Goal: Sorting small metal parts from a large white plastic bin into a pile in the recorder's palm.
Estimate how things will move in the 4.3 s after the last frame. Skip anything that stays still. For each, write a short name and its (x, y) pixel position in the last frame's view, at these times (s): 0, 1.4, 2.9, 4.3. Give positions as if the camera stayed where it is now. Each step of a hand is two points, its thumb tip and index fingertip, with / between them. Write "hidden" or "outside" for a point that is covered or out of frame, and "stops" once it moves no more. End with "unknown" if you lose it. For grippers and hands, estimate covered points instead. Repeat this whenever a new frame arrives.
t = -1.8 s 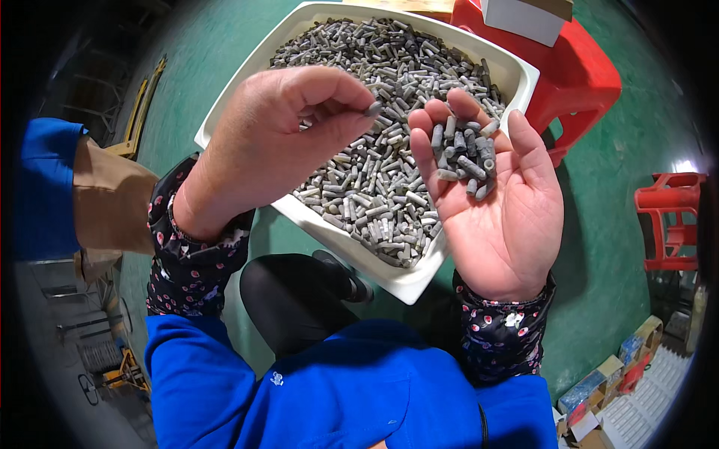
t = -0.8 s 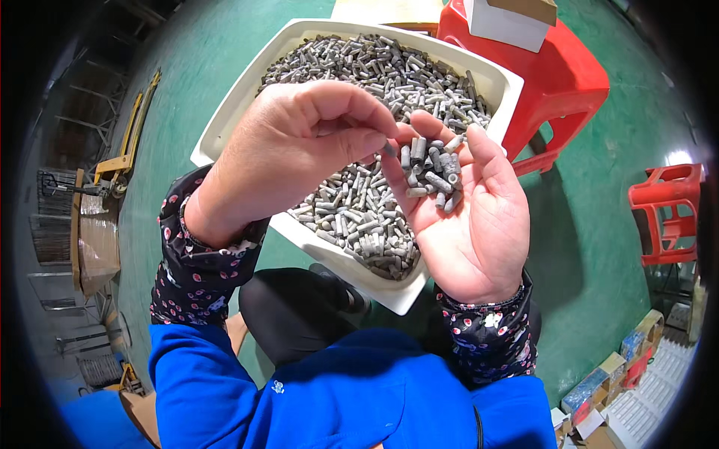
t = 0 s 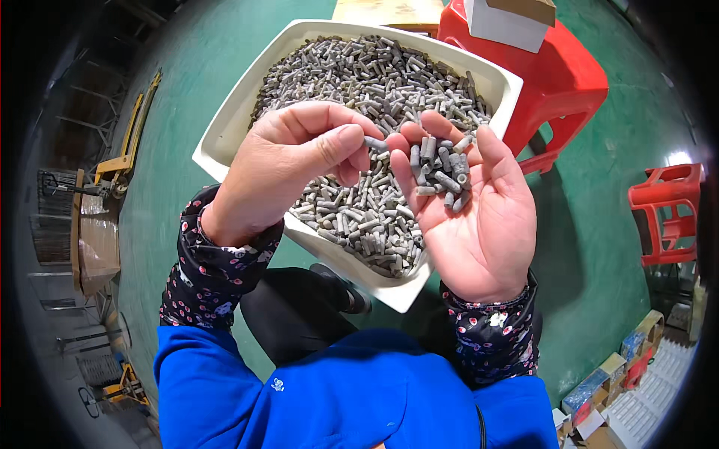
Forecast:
handful of small grey metal cylinders: (442, 171) (416, 177) (419, 170) (437, 168)
left hand: (357, 129)/(373, 134) (337, 136)/(345, 115) (316, 198)/(320, 187) (354, 187)/(366, 175)
right hand: (488, 129)/(435, 119) (465, 137)/(407, 124) (463, 132)/(411, 120) (491, 129)/(440, 112)

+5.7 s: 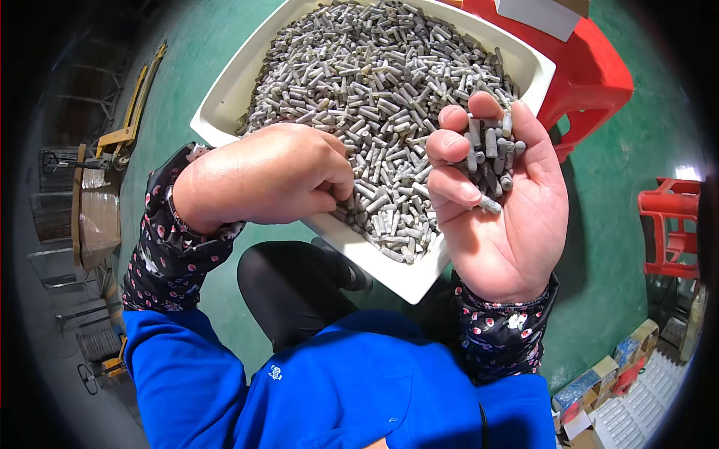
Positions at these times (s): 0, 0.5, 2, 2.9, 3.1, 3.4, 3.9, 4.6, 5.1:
handful of small grey metal cylinders: (489, 159) (502, 172) (485, 175) (461, 191) (463, 178) (484, 176) stops
left hand: (328, 200)/(334, 192) (330, 200)/(331, 189) (350, 204)/(355, 193) (438, 151)/(467, 136) (431, 148)/(455, 127) (319, 197)/(334, 190) (352, 153)/(371, 146) (324, 186)/(336, 176) (327, 192)/(346, 189)
right hand: (525, 112)/(486, 92) (537, 123)/(500, 103) (518, 118)/(478, 106) (489, 122)/(451, 100) (491, 123)/(451, 101) (514, 122)/(471, 109) (519, 125)/(478, 110) (515, 119)/(473, 104) (515, 116)/(474, 102)

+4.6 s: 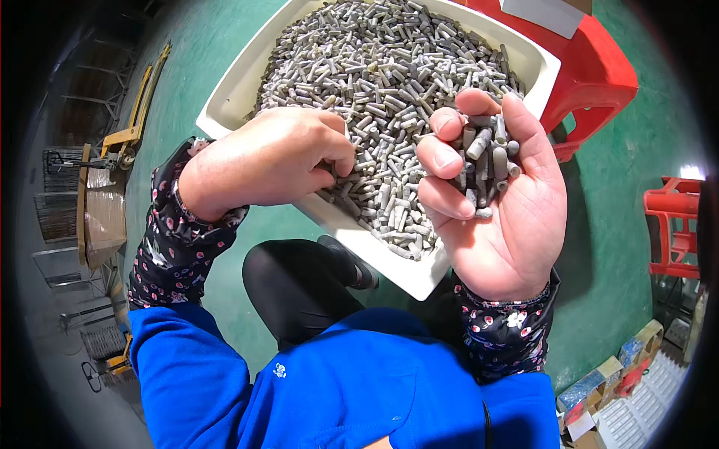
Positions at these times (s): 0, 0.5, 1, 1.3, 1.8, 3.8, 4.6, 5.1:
handful of small grey metal cylinders: (484, 161) (490, 159) (463, 161) (463, 170) (487, 156) (504, 149) (513, 156) (510, 154)
left hand: (328, 177)/(339, 166) (330, 183)/(350, 179) (376, 120)/(398, 102) (421, 104)/(446, 82) (364, 180)/(394, 158) (372, 123)/(377, 110) (390, 123)/(397, 108) (381, 112)/(384, 101)
right hand: (516, 105)/(474, 88) (516, 103)/(474, 88) (489, 105)/(441, 92) (493, 107)/(441, 86) (514, 99)/(466, 85) (531, 94)/(483, 77) (544, 105)/(500, 81) (544, 100)/(496, 88)

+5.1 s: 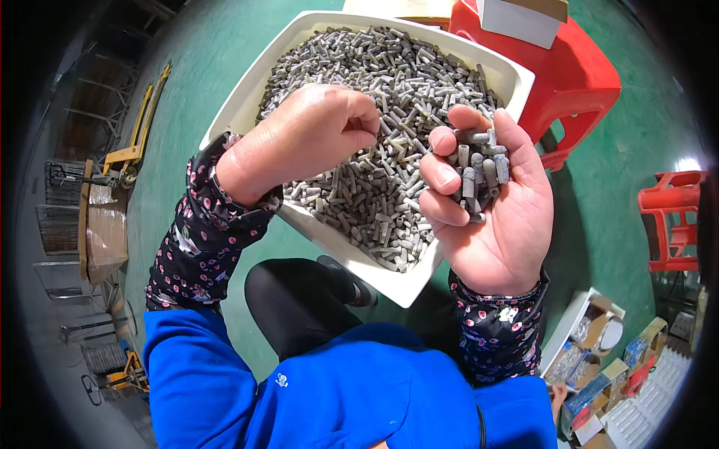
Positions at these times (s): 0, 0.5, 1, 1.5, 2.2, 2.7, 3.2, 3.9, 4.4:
handful of small grey metal cylinders: (477, 171) (461, 179) (457, 161) (458, 161) (454, 160) (445, 166) (426, 163) (455, 159) outside
small grey metal cylinder: hidden hidden hidden hidden (348, 136) (348, 131) (339, 79) hidden hidden
left hand: (366, 139)/(368, 129) (401, 114)/(413, 89) (350, 177)/(356, 176) (357, 186)/(366, 174) (351, 147)/(348, 144) (351, 129)/(352, 138) (354, 82)/(358, 88) (409, 83)/(411, 75) (388, 164)/(382, 156)
right hand: (510, 117)/(460, 112) (489, 126)/(443, 120) (491, 106)/(433, 103) (493, 104)/(438, 103) (491, 103)/(436, 103) (478, 109)/(425, 110) (458, 112)/(407, 115) (481, 112)/(451, 116) outside

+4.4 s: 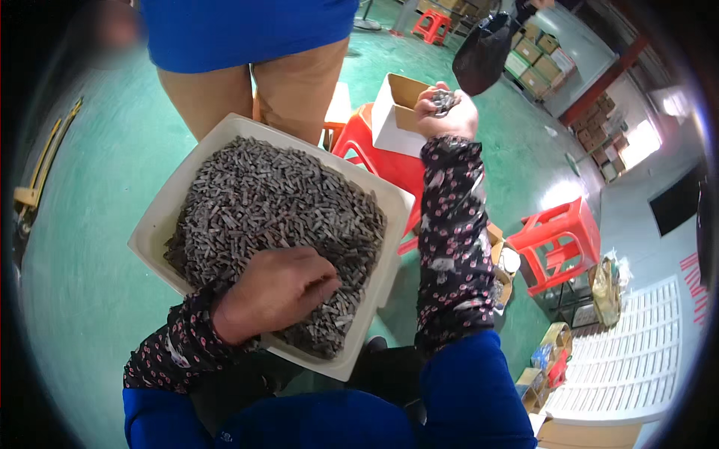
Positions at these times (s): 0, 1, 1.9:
left hand: (334, 283)/(328, 277) (214, 246)/(231, 234) (157, 238)/(176, 220)
right hand: (452, 90)/(444, 85) (374, 212)/(371, 210) (356, 258)/(354, 248)

